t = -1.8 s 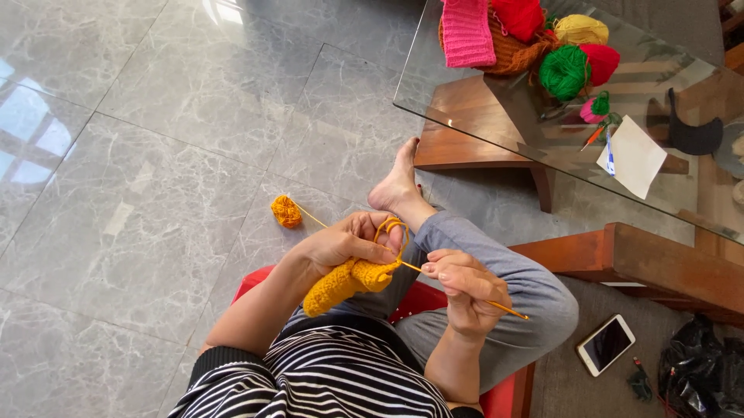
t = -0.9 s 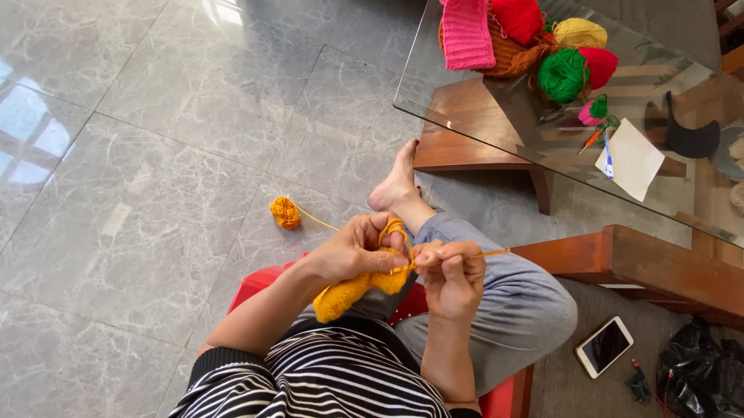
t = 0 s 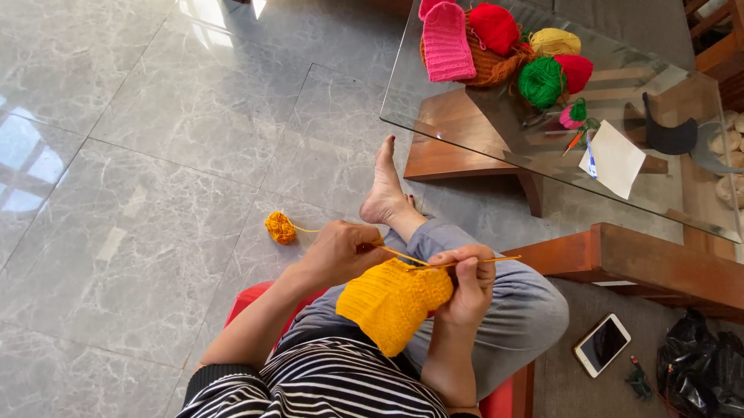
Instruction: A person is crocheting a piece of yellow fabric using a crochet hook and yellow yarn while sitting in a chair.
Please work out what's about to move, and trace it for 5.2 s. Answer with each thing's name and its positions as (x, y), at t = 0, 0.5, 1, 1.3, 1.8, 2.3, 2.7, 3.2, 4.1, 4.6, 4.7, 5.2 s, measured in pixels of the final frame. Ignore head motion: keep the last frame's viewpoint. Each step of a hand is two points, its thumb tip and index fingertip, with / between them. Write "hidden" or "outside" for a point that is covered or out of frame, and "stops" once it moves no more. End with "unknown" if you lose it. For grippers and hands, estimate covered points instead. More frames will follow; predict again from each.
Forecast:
yellow crocheted fabric: (393, 302) (377, 305) (342, 303) (323, 298) (352, 285) (355, 291) (369, 299) (355, 332) (348, 343) (334, 355) (335, 352) (342, 342)
gold crochet hook: (467, 262) (416, 270) (432, 274) (429, 267) (443, 274) (447, 289) (454, 320) (440, 313) (456, 338) (446, 376) (449, 359) (448, 363)
left hand: (386, 252)/(374, 255) (408, 278)/(386, 196) (386, 277)/(389, 209) (374, 281)/(372, 208) (380, 297)/(387, 230) (374, 301)/(389, 242) (381, 302)/(400, 252) (390, 324)/(400, 252) (378, 325)/(408, 262) (360, 336)/(409, 294) (364, 333)/(407, 294) (376, 321)/(401, 285)
right hand: (474, 257)/(461, 257) (410, 264)/(410, 259) (432, 271)/(422, 265) (434, 264)/(417, 259) (453, 272)/(438, 268) (456, 288)/(439, 282) (450, 317)/(436, 305) (447, 315)/(432, 306) (462, 351)/(443, 333) (442, 375)/(427, 365) (446, 356)/(432, 350) (437, 369)/(426, 345)

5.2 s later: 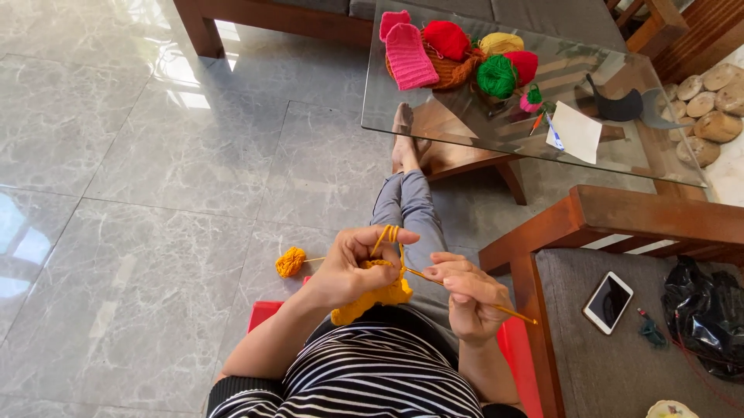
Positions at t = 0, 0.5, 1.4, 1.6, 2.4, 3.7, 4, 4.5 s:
yellow crocheted fabric: (372, 297) (398, 288) (403, 285) (404, 286) (393, 295) (391, 292) stops
gold crochet hook: (470, 295) (476, 289) (480, 279) (481, 284) (467, 265) (473, 262) (471, 272) (466, 290)
left hand: (399, 273)/(415, 237) (402, 270)/(417, 254) (409, 272)/(413, 264) (409, 265)/(415, 258) (429, 271)/(426, 227) (420, 264)/(423, 220) (413, 261)/(424, 225) (408, 261)/(418, 228)
right hand: (461, 301)/(446, 287) (464, 289)/(450, 280) (470, 281)/(455, 273) (468, 282)/(455, 275) (461, 258)/(446, 258) (484, 261)/(466, 259) (477, 275)/(462, 270) (462, 298)/(450, 284)

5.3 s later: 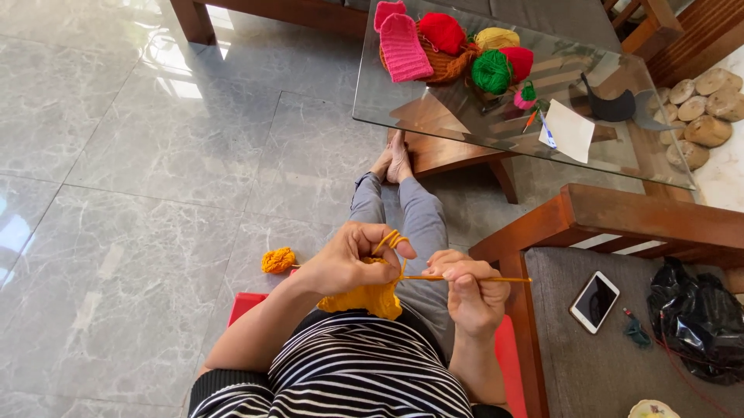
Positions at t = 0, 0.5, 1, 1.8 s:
yellow crocheted fabric: (365, 300) (376, 293) (380, 294) (383, 297)
gold crochet hook: (465, 279) (466, 265) (463, 269) (449, 271)
left hand: (396, 275)/(409, 256) (414, 269)/(419, 223) (418, 270)/(419, 219) (419, 273)/(421, 226)
right hand: (467, 280)/(447, 281) (475, 264)/(457, 261) (467, 267)/(449, 262) (454, 265)/(439, 266)

